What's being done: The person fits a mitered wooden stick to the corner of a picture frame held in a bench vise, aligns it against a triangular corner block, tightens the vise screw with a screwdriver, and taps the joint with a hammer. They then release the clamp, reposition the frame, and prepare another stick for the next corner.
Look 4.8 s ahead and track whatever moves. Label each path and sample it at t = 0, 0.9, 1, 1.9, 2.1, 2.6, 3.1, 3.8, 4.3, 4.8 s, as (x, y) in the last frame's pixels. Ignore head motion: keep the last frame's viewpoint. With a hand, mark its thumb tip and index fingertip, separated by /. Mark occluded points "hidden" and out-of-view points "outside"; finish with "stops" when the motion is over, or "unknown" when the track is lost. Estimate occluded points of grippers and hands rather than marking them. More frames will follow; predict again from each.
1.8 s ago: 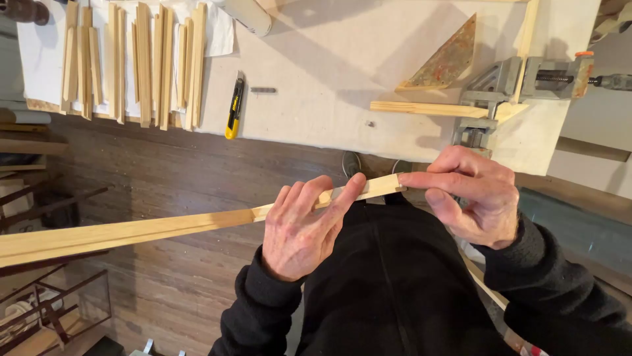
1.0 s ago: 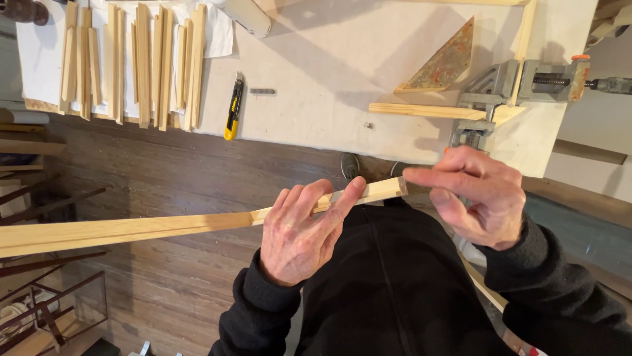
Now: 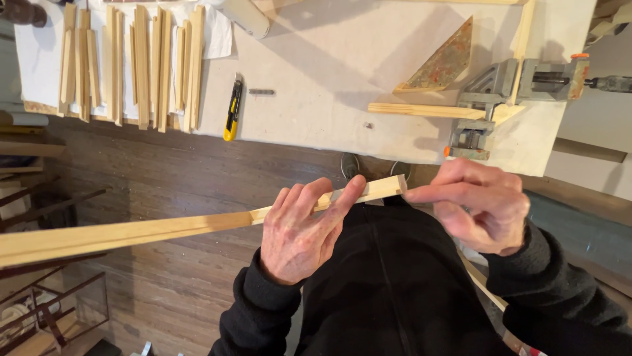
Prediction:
L-shaped wooden frame half: (249, 218) (249, 220) (248, 222) (247, 223) (246, 222) (248, 229) (275, 218) (309, 209) (383, 189) hidden
left hand: (334, 211)/(360, 178) (333, 214)/(361, 181) (331, 212)/(360, 180) (334, 211)/(361, 177) (334, 212)/(359, 176) (333, 205)/(351, 166) (342, 201)/(361, 168) (357, 207)/(384, 175) (414, 233)/(452, 234) (327, 102)/(369, 62)
right hand: (436, 199)/(420, 188) (435, 203)/(419, 188) (445, 203)/(425, 194) (428, 204)/(411, 185) (424, 203)/(405, 185) (400, 214)/(392, 181) (485, 197)/(436, 166) (459, 238)/(434, 184) (439, 162)/(446, 118) (456, 120)/(463, 84)

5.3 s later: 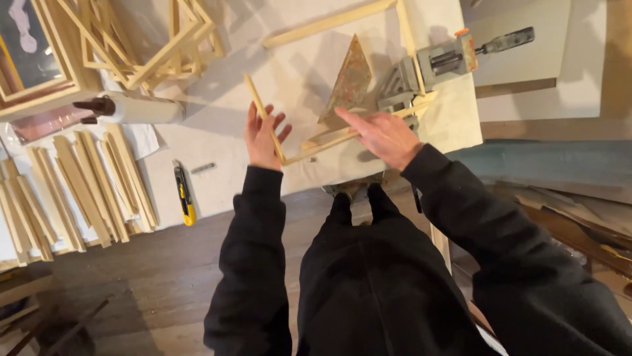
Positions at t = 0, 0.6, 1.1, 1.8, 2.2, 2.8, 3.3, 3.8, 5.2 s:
L-shaped wooden frame half: (284, 161) (288, 152) (291, 138) stops
rusty triangular plate: (351, 83) (351, 83) (351, 83) (351, 83) (351, 83) (363, 72) (404, 58) (410, 64) (407, 72)
mitered wooden stick: (338, 138) (338, 138) (338, 138) (338, 138) (338, 138) (338, 138) (338, 138) (338, 138) (397, 95)
left hand: (272, 118)/(255, 102) (277, 109)/(268, 95) (274, 130)/(251, 113) (224, 218)/(243, 149) (216, 196)/(232, 123) (351, 80)/(339, 55) (391, 62)/(390, 35) (402, 61)/(403, 37) (353, 133)/(363, 109)
right hand: (358, 135)/(341, 107) (394, 201)/(390, 175) (353, 202)/(348, 185) (273, 265)/(272, 200) (302, 273)/(299, 196) (436, 40)/(443, 16) (425, 41)/(427, 3) (427, 36)/(428, 5) (422, 93)/(395, 56)

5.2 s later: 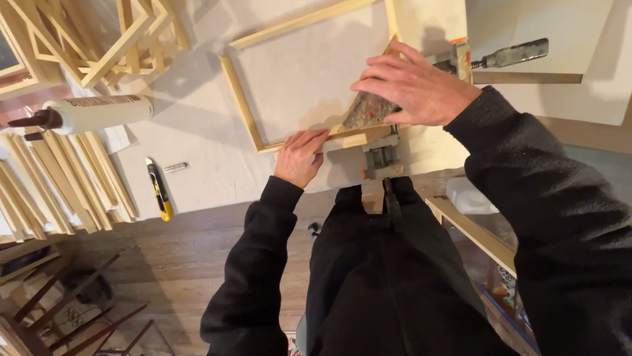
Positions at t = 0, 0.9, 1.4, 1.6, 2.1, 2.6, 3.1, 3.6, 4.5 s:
L-shaped wooden frame half: (263, 149) (252, 154) (252, 151) (251, 149) (245, 147) (246, 146) (245, 144) (243, 148) (251, 155)
rusty triangular plate: (369, 105) (364, 108) (363, 98) (370, 85) (365, 82) (366, 81) (366, 80) (364, 83) (381, 84)
mitered wooden stick: (351, 139) (363, 137) (370, 130) (371, 125) (365, 125) (366, 123) (368, 123) (366, 126) (331, 148)
black vise screw handle: (392, 208) (392, 208) (392, 208) (392, 208) (378, 205) (380, 204) (379, 202) (378, 207) (383, 215)
left hand: (317, 158)/(327, 136) (338, 160)/(355, 142) (356, 151)/(370, 135) (357, 149)/(365, 133) (356, 143)/(358, 134) (360, 140)/(360, 133) (356, 140)/(358, 134) (356, 140)/(358, 134) (390, 147)/(399, 112)
right hand: (386, 128)/(356, 87) (378, 125)/(354, 85) (376, 120)/(355, 81) (414, 149)/(425, 141) (379, 210)/(385, 196) (381, 210)/(388, 200) (383, 209)/(383, 202) (392, 202)/(379, 208) (428, 39)/(422, 20)

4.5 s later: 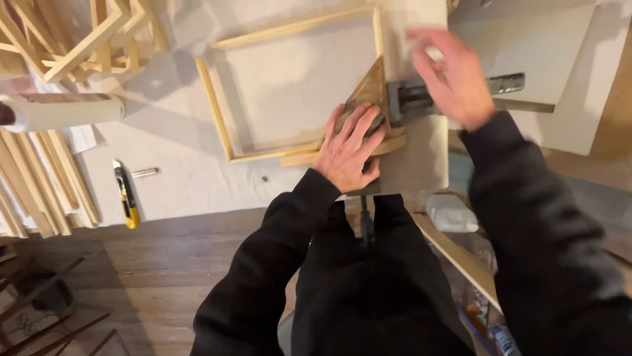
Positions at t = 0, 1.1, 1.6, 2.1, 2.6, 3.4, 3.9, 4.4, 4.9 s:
L-shaped wooden frame half: (232, 159) (242, 143) (242, 141) (239, 138) (240, 139) (242, 147) (245, 148) (242, 152) (242, 156)
mitered wooden stick: (316, 156) (321, 149) (320, 148) (317, 147) (317, 147) (318, 151) (320, 150) (317, 152) (393, 135)
black vise screw handle: (505, 84) (505, 84) (498, 73) (492, 64) (492, 66) (495, 63) (502, 66) (493, 69) (512, 46)
left hand: (374, 159)/(384, 125) (381, 156)/(385, 119) (379, 152)/(385, 119) (379, 151)/(383, 118) (378, 157)/(382, 122) (379, 153)/(384, 121) (379, 153)/(385, 119) (379, 152)/(384, 120) (376, 141)/(386, 114)
right hand: (415, 54)/(410, 35) outside/(382, 2) (393, 0)/(380, 1) (487, 94)/(485, 78) (489, 99)/(489, 79) (491, 89)/(485, 73) (487, 95)/(495, 77) (462, 90)/(477, 84) (465, 161)/(464, 160)

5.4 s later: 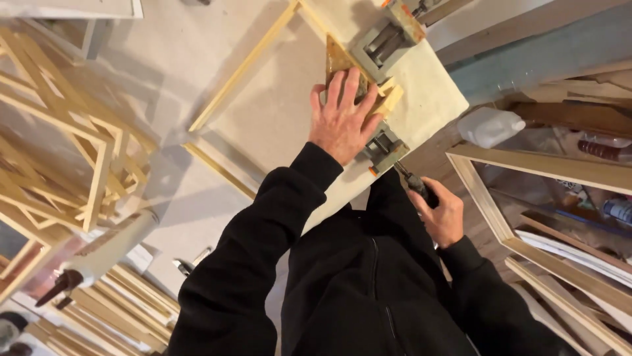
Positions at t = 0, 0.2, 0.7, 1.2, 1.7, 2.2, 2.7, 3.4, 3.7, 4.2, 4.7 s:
L-shaped wooden frame half: (247, 193) (250, 193) (243, 185) (243, 173) (248, 171) stops
rusty triangular plate: (340, 63) (342, 62) (346, 94) stops
mitered wooden stick: (387, 103) (389, 104) (351, 130) (351, 133) (348, 141) (350, 143) (352, 144) (349, 147) (342, 147) (351, 149) (341, 154)
black vise screw handle: (422, 190) (419, 190) (429, 191) (440, 193) (440, 193) (440, 193) hidden hidden hidden hidden hidden
left hand: (378, 117)/(373, 87) (380, 117)/(373, 87) (311, 143)/(303, 114) (311, 156)/(316, 145) (315, 154)/(319, 145) (315, 156)/(319, 143) (315, 157)/(318, 145) stops
right hand: (409, 193)/(414, 181) (405, 192)/(425, 172) (357, 150)/(390, 97) (364, 148)/(392, 103) (368, 152)/(389, 112) (369, 155)/(390, 116) (371, 153)/(399, 116) (405, 101)/(413, 99) (426, 100)/(421, 100) (414, 119)/(427, 108) (412, 125)/(431, 111)

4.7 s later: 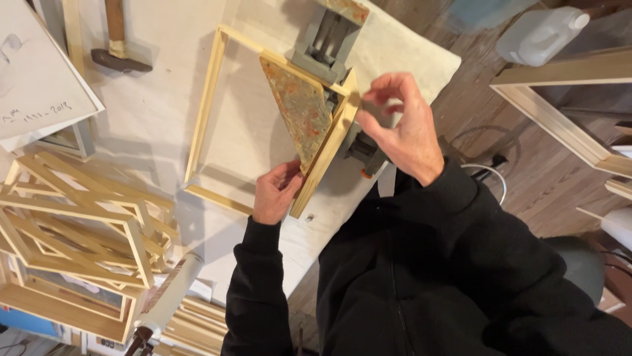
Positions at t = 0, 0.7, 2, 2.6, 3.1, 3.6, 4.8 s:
rusty triangular plate: (301, 109) (301, 109) (301, 109) (301, 109) (301, 109) (287, 94) (289, 85)
mitered wooden stick: (326, 156) (326, 154) (327, 155) (324, 154) (322, 153) (348, 106) (321, 180)
left hand: (301, 174)/(302, 161) (301, 173)/(301, 158) (301, 174)/(301, 159) (300, 176)/(298, 160) (296, 167)/(287, 148) (353, 128)/(345, 99) (347, 129)/(346, 93)
right hand: (365, 111)/(378, 87) (340, 129)/(369, 90) (420, 187)/(427, 163) (429, 160)/(409, 179) (422, 171)/(417, 165) (424, 168)/(420, 169) (410, 170)/(427, 168)

